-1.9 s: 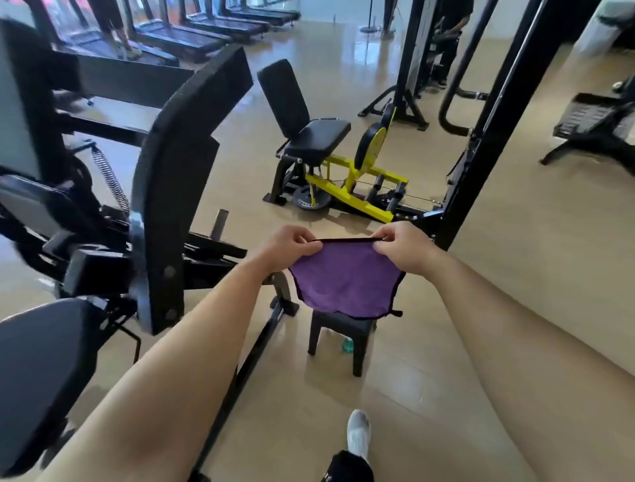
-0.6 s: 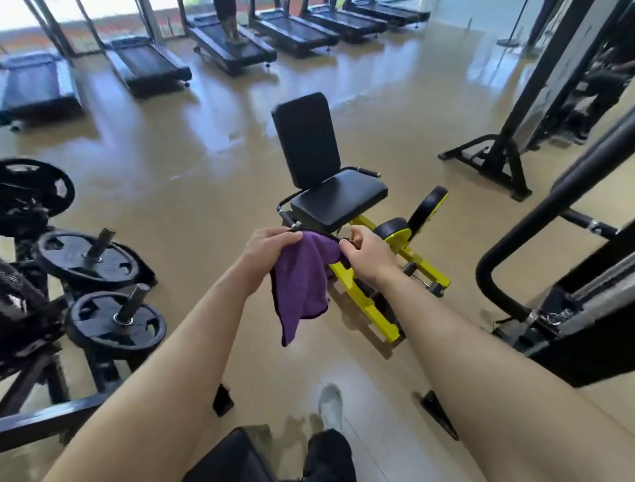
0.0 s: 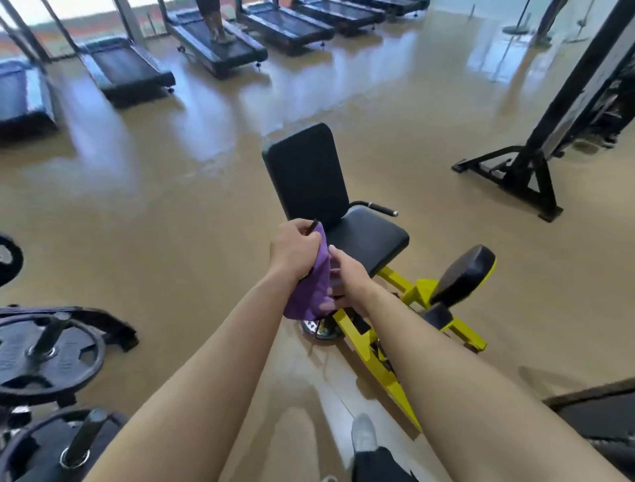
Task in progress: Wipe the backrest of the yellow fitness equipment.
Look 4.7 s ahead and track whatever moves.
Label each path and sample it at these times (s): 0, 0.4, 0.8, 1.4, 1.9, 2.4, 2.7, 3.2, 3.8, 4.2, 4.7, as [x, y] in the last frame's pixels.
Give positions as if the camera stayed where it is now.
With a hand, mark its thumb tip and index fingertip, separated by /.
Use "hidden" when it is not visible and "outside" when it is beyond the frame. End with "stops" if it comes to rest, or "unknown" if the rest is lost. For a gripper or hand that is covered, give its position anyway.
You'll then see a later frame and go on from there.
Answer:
purple and dark gray towel: [314, 280] [314, 207] [321, 157] [283, 131] [299, 125] [322, 129] [321, 130] [284, 166] [328, 143] [285, 169] [320, 206]
left hand: [316, 235]/[326, 233] [315, 162]/[321, 173] [274, 149]/[280, 152] [261, 144]/[266, 142] [271, 145]/[271, 136] [272, 157]/[264, 148] [269, 157]/[263, 149] [267, 154]/[263, 149] [260, 168]/[266, 170] [269, 170]/[275, 174] [281, 184]/[289, 188]
right hand: [331, 250]/[315, 267] [313, 183]/[299, 198] [334, 146]/[314, 152] [269, 144]/[264, 141] [302, 127]/[300, 134] [332, 133]/[327, 127] [323, 141]/[331, 124] [283, 187]/[280, 178] [315, 150]/[335, 139] [281, 183]/[280, 166] [312, 213]/[318, 203]

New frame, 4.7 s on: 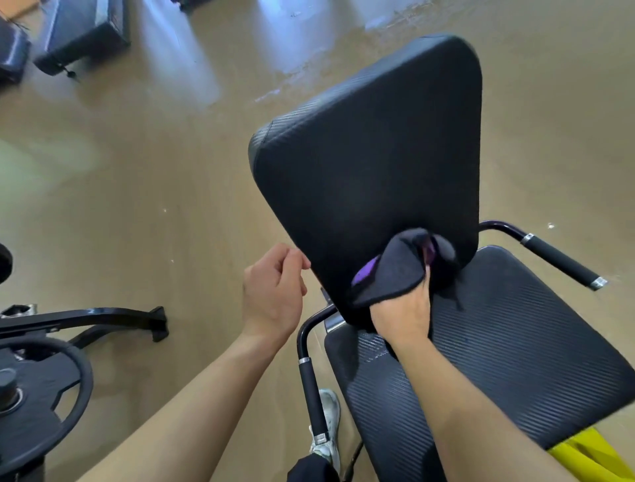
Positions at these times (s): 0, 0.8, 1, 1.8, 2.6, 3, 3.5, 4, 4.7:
purple and dark gray towel: [402, 266] [454, 211] [441, 100] [421, 173] [401, 239] [345, 232] [381, 303] [329, 314] [328, 299]
left hand: [290, 253]/[309, 273] [348, 252]/[358, 273] [350, 205]/[364, 210] [346, 310]/[363, 276] [304, 296]/[297, 247] [268, 273]/[261, 231] [320, 328]/[325, 308] [323, 320]/[338, 331] [318, 295]/[334, 295]
right hand: [378, 284]/[398, 255] [431, 223]/[430, 228] [393, 113]/[459, 85] [374, 182]/[394, 157] [371, 238]/[376, 228] [312, 255]/[351, 229] [344, 305]/[380, 306] [340, 306]/[334, 311] [332, 318]/[324, 308]

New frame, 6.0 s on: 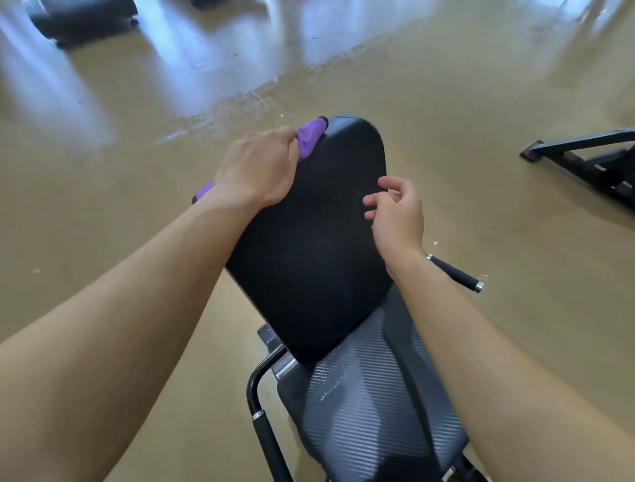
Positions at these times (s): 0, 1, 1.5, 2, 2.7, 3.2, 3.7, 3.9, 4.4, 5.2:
purple and dark gray towel: [303, 139] [371, 237] [429, 319] [412, 274] [397, 286] [377, 308] [335, 349] [302, 362] [274, 355] [241, 300]
left hand: [286, 139]/[290, 157] [409, 255]/[399, 259] [423, 295]/[436, 295] [397, 316]/[406, 303] [387, 318]/[392, 314] [349, 347]/[351, 338] [296, 377]/[295, 365] [296, 383]/[286, 360] [273, 359]/[279, 371] [223, 283]/[237, 274]
right hand: [384, 201]/[379, 181] [447, 294]/[436, 287] [437, 299]/[422, 296] [422, 271]/[417, 255] [417, 260]/[392, 268] [384, 295]/[371, 290] [339, 336]/[323, 333] [323, 346]/[302, 346] [308, 343]/[275, 357] [292, 313]/[271, 318]

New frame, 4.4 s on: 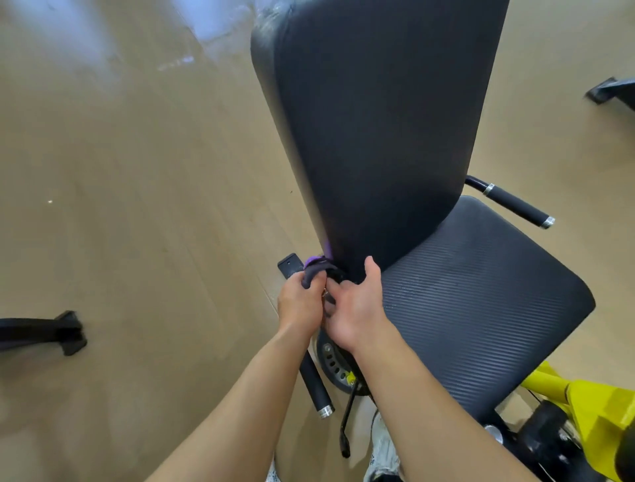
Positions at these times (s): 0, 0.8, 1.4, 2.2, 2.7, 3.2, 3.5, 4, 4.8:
purple and dark gray towel: [320, 269] [300, 188] [366, 297] outside [291, 49] [455, 72] [329, 153] [440, 145] [448, 195]
left hand: [319, 275]/[325, 288] [282, 160]/[295, 156] [364, 293]/[380, 299] [342, 92]/[362, 108] [273, 129]/[292, 131] [344, 161]/[360, 167] [327, 182]/[345, 184] [352, 226]/[365, 217] [338, 249]/[331, 236]
right hand: [363, 258]/[322, 272] [360, 212]/[333, 216] [376, 275]/[366, 295] [490, 10]/outside [287, 81]/[279, 44] [442, 99]/[460, 75] [318, 181]/[321, 134] [431, 161]/[453, 139] [438, 206]/[444, 198]

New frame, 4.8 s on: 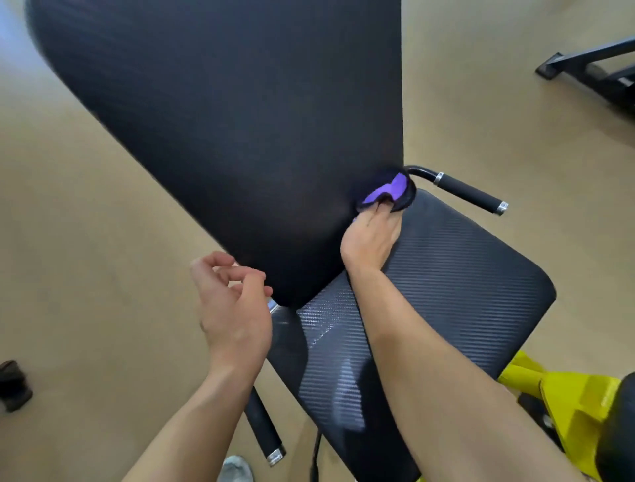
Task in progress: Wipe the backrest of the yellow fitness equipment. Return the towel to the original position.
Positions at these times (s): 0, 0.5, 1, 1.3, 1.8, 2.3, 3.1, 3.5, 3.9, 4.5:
purple and dark gray towel: [388, 192] [349, 220] [359, 248] [245, 317] outside hidden hidden hidden hidden hidden
left hand: [249, 276]/[236, 261] [247, 318]/[260, 316] [233, 329]/[248, 322] [148, 366]/[169, 356] outside unknown
right hand: [377, 206]/[386, 195] [331, 232]/[354, 217] [344, 261]/[354, 247] [251, 315]/[234, 314] outside unknown

